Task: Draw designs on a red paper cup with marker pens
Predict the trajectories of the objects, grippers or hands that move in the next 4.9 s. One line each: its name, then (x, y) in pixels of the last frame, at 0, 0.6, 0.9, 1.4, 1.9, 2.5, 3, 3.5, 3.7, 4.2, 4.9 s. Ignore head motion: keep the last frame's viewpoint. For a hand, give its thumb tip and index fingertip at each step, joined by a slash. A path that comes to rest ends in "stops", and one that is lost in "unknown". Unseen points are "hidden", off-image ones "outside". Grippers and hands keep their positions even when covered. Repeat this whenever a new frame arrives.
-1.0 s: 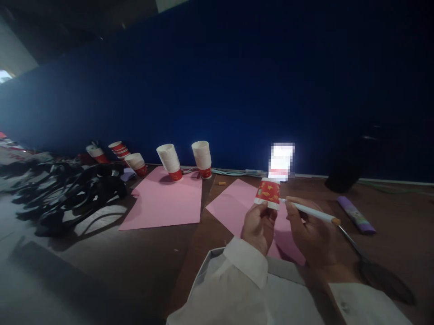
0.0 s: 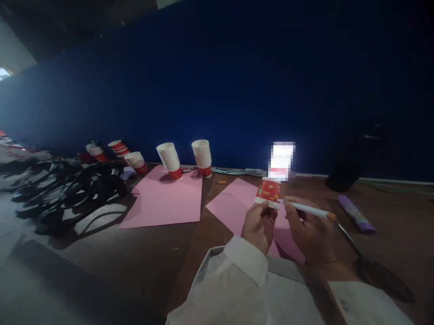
red patterned paper cup: (269, 192) (267, 192) (266, 192) (266, 192) (264, 192) (266, 190) (278, 194) (291, 202) (290, 203) (287, 200) (276, 193)
white marker pen with orange end: (307, 209) (306, 209) (304, 210) (303, 210) (302, 210) (320, 207) (313, 204) (316, 206) (317, 206) (313, 207) (311, 207)
left hand: (267, 201)/(267, 198) (266, 201)/(265, 197) (265, 200)/(263, 198) (264, 200)/(263, 198) (264, 200)/(262, 198) (266, 198)/(264, 196) (282, 207)/(277, 199) (301, 220)/(297, 211) (299, 220)/(297, 212) (298, 213)/(298, 209) (278, 202)/(279, 203)

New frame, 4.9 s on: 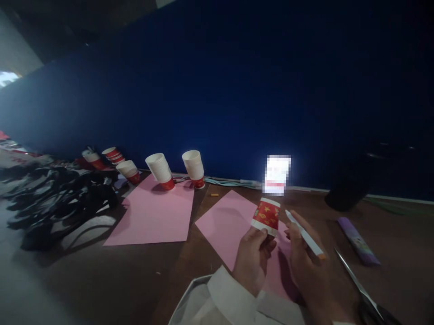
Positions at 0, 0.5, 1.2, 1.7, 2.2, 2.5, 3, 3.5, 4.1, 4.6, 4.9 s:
white marker pen with orange end: (305, 235) (302, 245) (301, 238) (300, 239) (301, 237) (302, 237) stops
right hand: (293, 226)/(293, 213) (281, 232)/(274, 227) (277, 228)/(276, 223) (279, 228)/(274, 225) stops

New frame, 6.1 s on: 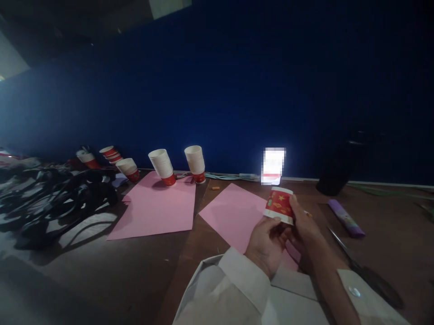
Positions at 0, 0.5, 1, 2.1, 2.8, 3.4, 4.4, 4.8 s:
red patterned paper cup: (280, 205) (274, 205) (263, 200) stops
white marker pen with orange end: (306, 213) (302, 212) (308, 211) (296, 213) stops
left hand: (281, 218)/(280, 215) (277, 215)/(276, 212) (265, 209)/(261, 209) (265, 206)/(263, 209) stops
right hand: (288, 194)/(281, 202) (285, 197)/(279, 201) (290, 206)/(286, 203) (279, 210)/(277, 209) stops

